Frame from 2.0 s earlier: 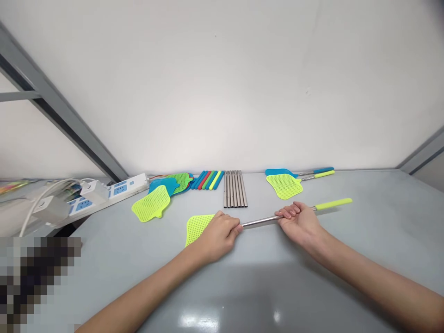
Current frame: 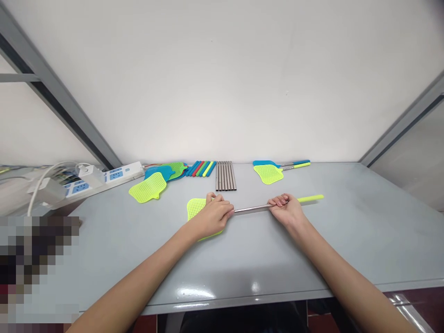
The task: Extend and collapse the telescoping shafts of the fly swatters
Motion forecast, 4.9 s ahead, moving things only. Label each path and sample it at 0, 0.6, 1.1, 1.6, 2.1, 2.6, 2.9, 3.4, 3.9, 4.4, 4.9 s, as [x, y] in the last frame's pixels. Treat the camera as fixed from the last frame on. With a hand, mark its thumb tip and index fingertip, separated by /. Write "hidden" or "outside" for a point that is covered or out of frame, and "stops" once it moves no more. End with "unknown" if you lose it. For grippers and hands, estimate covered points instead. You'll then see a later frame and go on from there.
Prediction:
lime green telescoping fly swatter: [245, 210] [245, 212] [242, 211] [242, 211] [235, 203] [230, 200] [227, 199] [225, 198] [220, 197] [221, 199] [223, 200]
left hand: [231, 210]/[226, 221] [232, 213]/[226, 224] [231, 203]/[229, 213] [232, 214]/[227, 218] [221, 204]/[219, 209] [224, 200]/[218, 204] [226, 202]/[216, 204] [222, 198]/[215, 206] [220, 196]/[211, 205] [220, 198]/[212, 207] [220, 202]/[224, 205]
right hand: [280, 197]/[288, 201] [280, 197]/[286, 205] [276, 196]/[282, 200] [274, 194]/[279, 198] [266, 192]/[263, 190] [265, 193]/[260, 191] [262, 193]/[258, 193] [261, 195]/[261, 194] [266, 193]/[267, 192] [270, 193]/[272, 191] [271, 196]/[274, 193]

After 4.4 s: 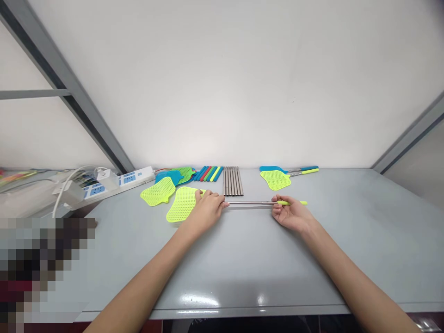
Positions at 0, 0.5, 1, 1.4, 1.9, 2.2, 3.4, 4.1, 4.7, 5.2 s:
lime green telescoping fly swatter: [229, 203] [231, 204] [229, 204] [230, 205] [231, 207] [231, 207] [229, 203] [233, 212] [230, 222] [229, 212]
left hand: [228, 202]/[220, 210] [228, 206]/[232, 209] [238, 205]/[236, 209] [239, 207]/[237, 210] [239, 208]/[236, 213] [239, 208]/[236, 214] [237, 205]/[236, 211] [246, 211]/[239, 218] [246, 217]/[239, 226] [245, 211]/[237, 218]
right hand: [279, 199]/[281, 196] [279, 202]/[282, 198] [279, 203]/[282, 200] [280, 204]/[283, 202] [280, 205]/[284, 202] [280, 205]/[284, 203] [284, 195]/[279, 193] [305, 200]/[305, 205] [291, 204]/[298, 215] [294, 201]/[293, 201]

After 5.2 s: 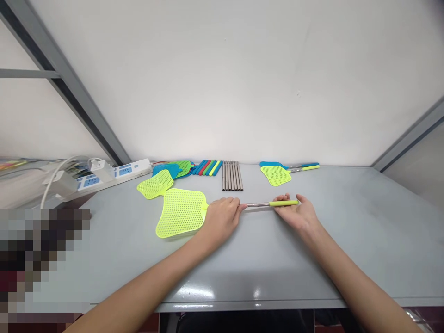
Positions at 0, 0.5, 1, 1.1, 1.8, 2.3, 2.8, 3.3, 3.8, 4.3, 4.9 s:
lime green telescoping fly swatter: [228, 207] [229, 214] [229, 216] [228, 215] [229, 213] [230, 217] [228, 210] [227, 210] [228, 208] [226, 210] [222, 212]
left hand: [245, 206]/[236, 213] [247, 212]/[240, 220] [247, 212]/[240, 220] [247, 211]/[240, 219] [248, 212]/[241, 219] [246, 210]/[240, 223] [246, 205]/[238, 216] [244, 205]/[237, 214] [246, 204]/[238, 212] [243, 203]/[236, 214] [240, 202]/[233, 215]
right hand: [294, 197]/[293, 197] [296, 201]/[302, 206] [295, 199]/[300, 208] [295, 198]/[299, 205] [294, 198]/[303, 202] [294, 190]/[303, 201] [293, 195]/[290, 193] [288, 197]/[284, 191] [275, 191]/[264, 198] [268, 200]/[278, 214] [266, 199]/[272, 215]

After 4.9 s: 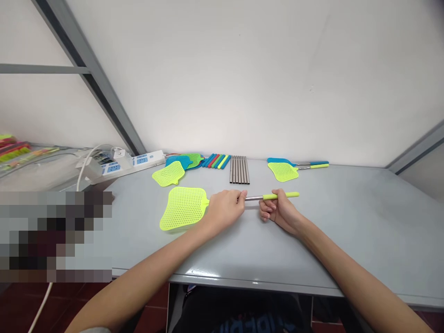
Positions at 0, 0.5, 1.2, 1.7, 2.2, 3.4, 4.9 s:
lime green telescoping fly swatter: [229, 201] [233, 198] [241, 183] [237, 186] [234, 199] [239, 199] [249, 197]
left hand: [247, 192]/[240, 205] [252, 195]/[245, 205] [261, 202]/[264, 209] [219, 177]/[225, 175] [219, 192]/[226, 192] [228, 190]/[241, 195] [238, 190]/[244, 202]
right hand: [271, 191]/[277, 207] [268, 188]/[273, 207] [275, 186]/[283, 200] [268, 194]/[279, 204] [260, 200]/[265, 214] [263, 197]/[264, 219] [265, 193]/[262, 216]

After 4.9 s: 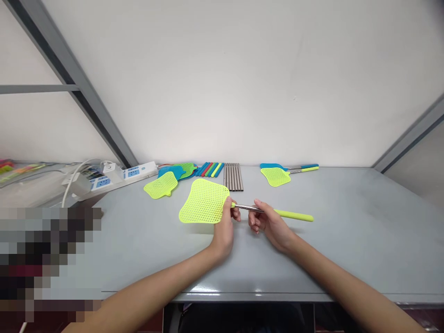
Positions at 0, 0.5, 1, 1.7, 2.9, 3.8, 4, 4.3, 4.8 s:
lime green telescoping fly swatter: [241, 206] [234, 201] [231, 205] [229, 210] [233, 205] [247, 209] stops
left hand: [231, 199]/[237, 211] [221, 193]/[228, 205] [217, 197]/[223, 209] [217, 201]/[223, 215] [227, 198]/[231, 213] [249, 204]/[249, 225] [249, 204]/[252, 224] [248, 206]/[250, 222] [247, 205]/[248, 224]
right hand: [257, 201]/[255, 224] [266, 195]/[268, 215] [262, 201]/[264, 222] [257, 205]/[262, 224] [259, 200]/[259, 223] [254, 205]/[255, 226] stops

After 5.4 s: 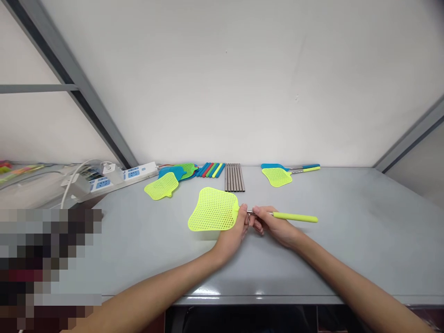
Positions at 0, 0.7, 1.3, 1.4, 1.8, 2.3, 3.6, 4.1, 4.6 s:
lime green telescoping fly swatter: [250, 212] [252, 203] [272, 197] [271, 198] [271, 198] [267, 197] hidden hidden [294, 175]
left hand: [249, 205]/[248, 227] [238, 199]/[241, 212] [228, 183]/[235, 186] [230, 185]/[237, 187] [235, 191]/[225, 177] [235, 195]/[226, 183] [252, 216]/[257, 203] [254, 219]/[259, 210] [217, 184]/[219, 184]
right hand: [255, 208]/[252, 227] [260, 198]/[254, 212] [273, 192]/[269, 207] [271, 193]/[268, 210] [270, 191]/[270, 210] [268, 189]/[266, 202] unknown

